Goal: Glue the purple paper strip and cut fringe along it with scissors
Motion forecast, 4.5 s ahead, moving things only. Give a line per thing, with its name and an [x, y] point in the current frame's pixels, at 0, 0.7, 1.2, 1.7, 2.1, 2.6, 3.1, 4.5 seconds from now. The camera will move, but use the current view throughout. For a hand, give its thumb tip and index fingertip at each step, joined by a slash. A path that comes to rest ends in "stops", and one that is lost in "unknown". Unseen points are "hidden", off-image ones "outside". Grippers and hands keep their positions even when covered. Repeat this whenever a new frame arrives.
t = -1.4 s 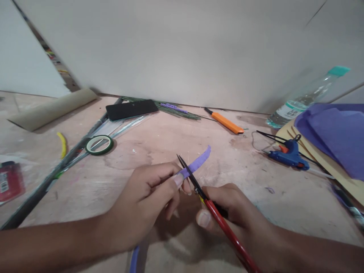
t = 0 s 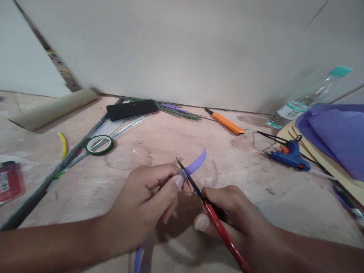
left hand: [182, 176]/[182, 204] [183, 178]/[181, 205] [184, 178]/[184, 201] [181, 174]/[179, 198] [184, 178]/[185, 200] [184, 178]/[184, 201] [186, 180]/[184, 203] [183, 177]/[178, 204]
right hand: [184, 222]/[197, 234] [183, 226]/[193, 229] [186, 221]/[190, 230] [184, 224]/[198, 228] [184, 224]/[207, 226] [184, 220]/[209, 231] [186, 221]/[197, 233] [184, 222]/[204, 231]

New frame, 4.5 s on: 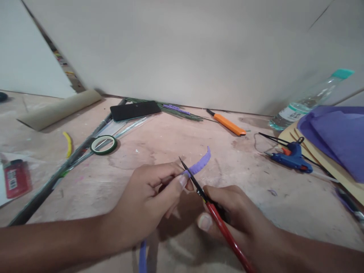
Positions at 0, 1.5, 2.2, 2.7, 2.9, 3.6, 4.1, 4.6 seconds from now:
purple paper strip: [192, 171] [193, 172] [192, 171] [183, 170] [184, 170] [190, 172] stops
left hand: [185, 177]/[181, 203] [186, 178]/[182, 205] [187, 176]/[182, 204] [186, 174]/[181, 199] [184, 174]/[176, 204] [188, 179]/[185, 202] stops
right hand: [186, 221]/[206, 231] [186, 221]/[204, 230] [189, 221]/[207, 228] [190, 212]/[202, 225] [188, 216]/[200, 226] [188, 221]/[201, 226] [191, 221]/[205, 237] [188, 223]/[198, 234]

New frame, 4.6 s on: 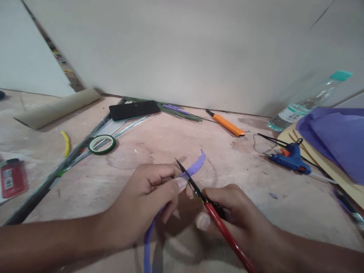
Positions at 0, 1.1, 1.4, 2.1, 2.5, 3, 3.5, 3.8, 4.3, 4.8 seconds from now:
left hand: [189, 182]/[186, 202] [183, 170]/[176, 205] [184, 177]/[175, 213] [185, 177]/[184, 204] [186, 178]/[184, 205] [188, 180]/[187, 201] [185, 177]/[179, 206] [187, 181]/[187, 202] [188, 182]/[189, 203] [187, 182]/[187, 205]
right hand: [186, 224]/[196, 235] [187, 220]/[206, 229] [185, 221]/[208, 232] [185, 226]/[201, 232] [184, 221]/[208, 233] [186, 220]/[204, 233] [187, 227]/[206, 232] [185, 225]/[202, 234] stops

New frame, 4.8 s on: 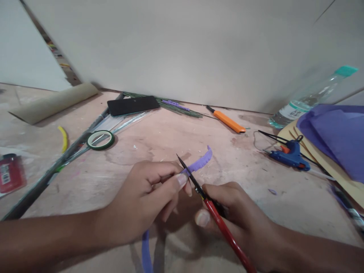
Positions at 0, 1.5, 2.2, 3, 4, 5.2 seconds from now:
purple paper strip: [191, 169] [187, 171] [186, 172] [187, 172] [172, 150] [172, 150]
scissors with red and yellow handles: [208, 203] [210, 203] [209, 203] [208, 202] [243, 191] [248, 185]
black smartphone: [133, 105] [133, 105] [133, 105] [133, 105] [133, 96] hidden
left hand: [186, 178]/[186, 201] [184, 175]/[181, 198] [185, 178]/[180, 200] [186, 176]/[180, 201] [131, 105]/[127, 91] [191, 238]/[234, 172]
right hand: [183, 221]/[199, 228] [186, 222]/[210, 225] [185, 220]/[211, 226] [183, 218]/[204, 225] [235, 179]/[229, 171] unknown

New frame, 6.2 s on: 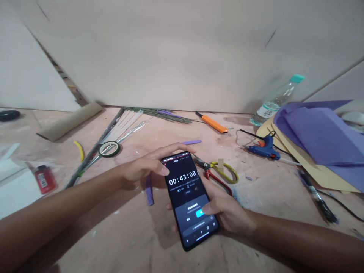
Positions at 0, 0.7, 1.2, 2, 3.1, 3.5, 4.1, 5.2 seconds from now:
black smartphone: [190, 200] [194, 197] [193, 197] [192, 199] [187, 199] [187, 198] [189, 190] [140, 129]
left hand: [170, 179]/[195, 153] [185, 182]/[193, 155] [185, 179]/[195, 157] [178, 155]/[188, 156] [180, 170]/[189, 157] [180, 158]/[186, 158] [176, 146]/[174, 160] [149, 130]/[147, 123]
right hand: [201, 218]/[175, 179] [202, 207]/[186, 176] [200, 194]/[184, 178] [199, 194]/[184, 178] [189, 233]/[178, 173] [193, 225]/[182, 168] [197, 207]/[183, 167] [216, 176]/[215, 179]

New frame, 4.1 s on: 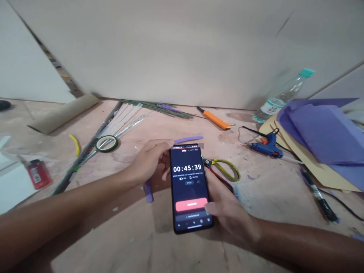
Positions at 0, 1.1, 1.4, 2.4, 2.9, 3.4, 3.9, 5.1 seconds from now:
purple paper strip: [179, 141] [179, 141] [161, 151] [165, 156] [165, 158] [170, 153] [176, 155] [180, 162]
scissors with red and yellow handles: [219, 169] [215, 171] [214, 171] [222, 183] [218, 178] [210, 189] [200, 183] [197, 192]
black smartphone: [191, 188] [139, 123] stops
left hand: [177, 142]/[174, 156] [148, 125]/[146, 117] [163, 160]/[161, 150] [163, 159]/[158, 161] [172, 147]/[169, 160] [180, 159]/[175, 168] [184, 162]/[181, 175] [182, 173]/[180, 183]
right hand: [199, 206]/[184, 164] [217, 173]/[216, 176] [219, 167]/[219, 167] [217, 199]/[212, 187] [202, 183]/[216, 188] [198, 202]/[190, 205] [186, 192]/[183, 196] [186, 206]/[203, 198]

